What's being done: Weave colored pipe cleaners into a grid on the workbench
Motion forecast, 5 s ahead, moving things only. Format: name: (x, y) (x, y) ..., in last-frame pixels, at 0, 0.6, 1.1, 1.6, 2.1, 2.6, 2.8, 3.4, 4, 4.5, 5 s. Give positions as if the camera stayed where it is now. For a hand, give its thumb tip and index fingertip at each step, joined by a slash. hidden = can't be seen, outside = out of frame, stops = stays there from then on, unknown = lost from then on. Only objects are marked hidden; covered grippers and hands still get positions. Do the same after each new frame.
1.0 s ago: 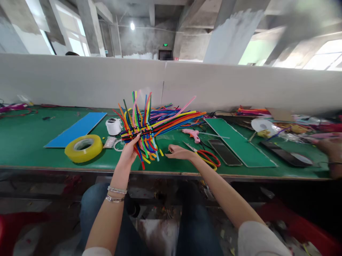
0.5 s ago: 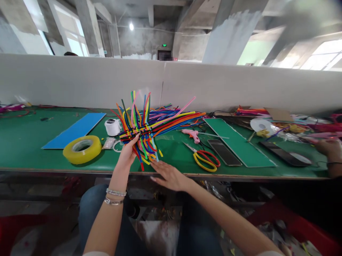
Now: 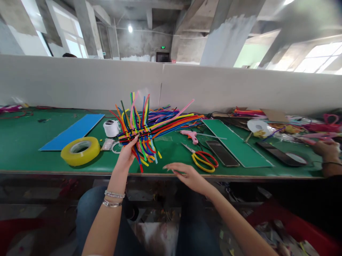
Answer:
woven multicolored pipe cleaner grid: (137, 134) (142, 136) (143, 135) (142, 133) (140, 132) (145, 136) (149, 141) (158, 147) (160, 151) (163, 149) (164, 148)
scissors with red and yellow handles: (200, 159) (197, 159) (198, 171) (173, 174) (180, 183) (192, 162) (184, 158) hidden hidden (194, 160) (194, 160)
left hand: (138, 137)/(137, 132) (144, 139)/(142, 134) (145, 137)/(141, 131) (143, 137)/(140, 132) (141, 136)/(137, 132) (145, 141)/(147, 137) (152, 148)/(153, 146) (165, 175)/(168, 157) (155, 155)/(159, 152) (163, 154)/(162, 144) (167, 156)/(164, 145)
right hand: (174, 171)/(166, 169) (205, 166)/(204, 163) (188, 171)/(189, 171) (163, 174)/(167, 164) (170, 178)/(168, 175) (190, 163)/(192, 158) (185, 158)/(186, 155) (170, 148)/(169, 145) (176, 146)/(174, 145) (165, 143)/(165, 134) (163, 145)/(161, 136)

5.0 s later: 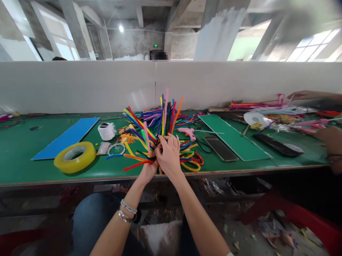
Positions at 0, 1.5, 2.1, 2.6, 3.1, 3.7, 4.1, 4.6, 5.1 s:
woven multicolored pipe cleaner grid: (160, 148) (154, 158) (154, 158) (160, 155) (164, 154) (161, 151) (158, 151) (160, 151) (161, 149)
right hand: (160, 145)/(157, 137) (151, 160)/(145, 157) (150, 164)/(142, 160) (154, 160)/(170, 145) (157, 156)/(171, 144) (156, 153)/(167, 140) (152, 155)/(165, 140) (153, 153)/(166, 139) (156, 152)/(167, 139)

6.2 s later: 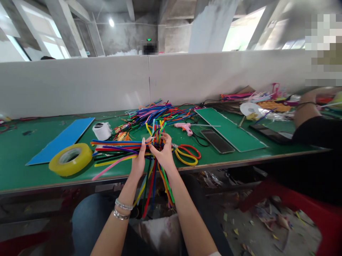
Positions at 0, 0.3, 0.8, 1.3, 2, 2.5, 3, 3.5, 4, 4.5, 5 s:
woven multicolored pipe cleaner grid: (156, 146) (158, 145) (154, 147) (152, 147) (152, 149) (152, 148) (151, 144) (156, 150) (170, 144) (171, 154) (170, 152)
left hand: (144, 142)/(150, 138) (145, 142)/(149, 134) (140, 140)/(146, 137) (132, 139)/(139, 132) (139, 141)/(151, 139) (137, 141)/(148, 140) (122, 139)/(130, 131) unknown
right hand: (150, 145)/(160, 134) (152, 145)/(163, 135) (152, 145)/(163, 135) (147, 157)/(161, 138) (146, 159)/(159, 138) (151, 157)/(159, 136) (172, 157)/(178, 145) (153, 182)/(148, 171) (178, 159)/(175, 154) (185, 162)/(177, 158) (183, 168)/(178, 164)

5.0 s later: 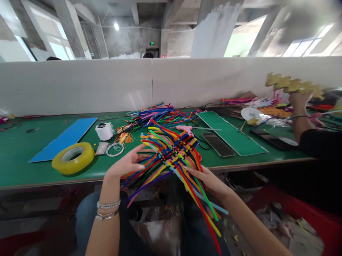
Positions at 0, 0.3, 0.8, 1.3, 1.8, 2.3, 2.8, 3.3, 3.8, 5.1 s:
woven multicolored pipe cleaner grid: (172, 154) (170, 162) (165, 164) (163, 163) (160, 163) (162, 163) (163, 164) (165, 165) (161, 163) (161, 161)
left hand: (144, 160)/(149, 145) (159, 155)/(160, 156) (160, 151)/(163, 154) (159, 150)/(161, 156) (158, 149)/(161, 151) (156, 148)/(157, 153) (157, 149)/(158, 154) (161, 151)/(161, 156) (155, 147)/(158, 147) (153, 147)/(154, 155)
right hand: (185, 169)/(180, 166) (180, 175)/(176, 171) (163, 169)/(157, 158) (159, 173)/(155, 162) (155, 168)/(151, 159) (152, 171)/(151, 162) (154, 171)/(155, 168) (158, 173)/(159, 170) (160, 171)/(154, 162) (153, 175)/(153, 162)

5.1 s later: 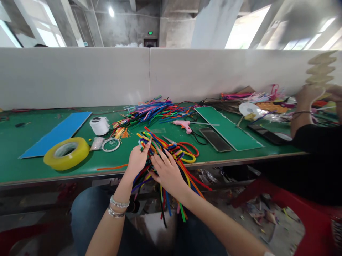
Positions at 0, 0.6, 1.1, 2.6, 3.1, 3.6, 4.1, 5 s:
woven multicolored pipe cleaner grid: (159, 156) (162, 152) (162, 151) (155, 157) (158, 150) (165, 156) (164, 167) (161, 146)
left hand: (150, 142)/(151, 150) (147, 139)/(149, 140) (154, 143)/(154, 141) (154, 145)/(155, 144) (146, 137)/(145, 134) (141, 137)/(134, 125) (158, 164)/(156, 157) (159, 146)/(157, 140)
right hand: (150, 170)/(150, 158) (179, 149)/(185, 135) (177, 148)/(174, 149) (158, 163)/(156, 153) (178, 153)/(182, 140) (177, 156)/(174, 157) (170, 158)/(167, 162) (157, 149)/(152, 134)

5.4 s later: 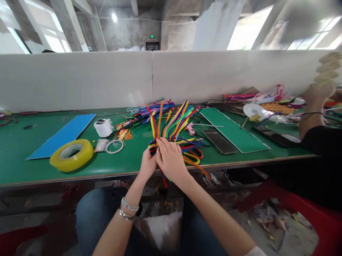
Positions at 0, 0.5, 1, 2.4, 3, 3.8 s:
right hand: (159, 151)/(156, 138) (157, 150)/(156, 140) (158, 152)/(155, 141) (160, 147)/(159, 138) (157, 151)/(156, 140) (172, 144)/(169, 135)

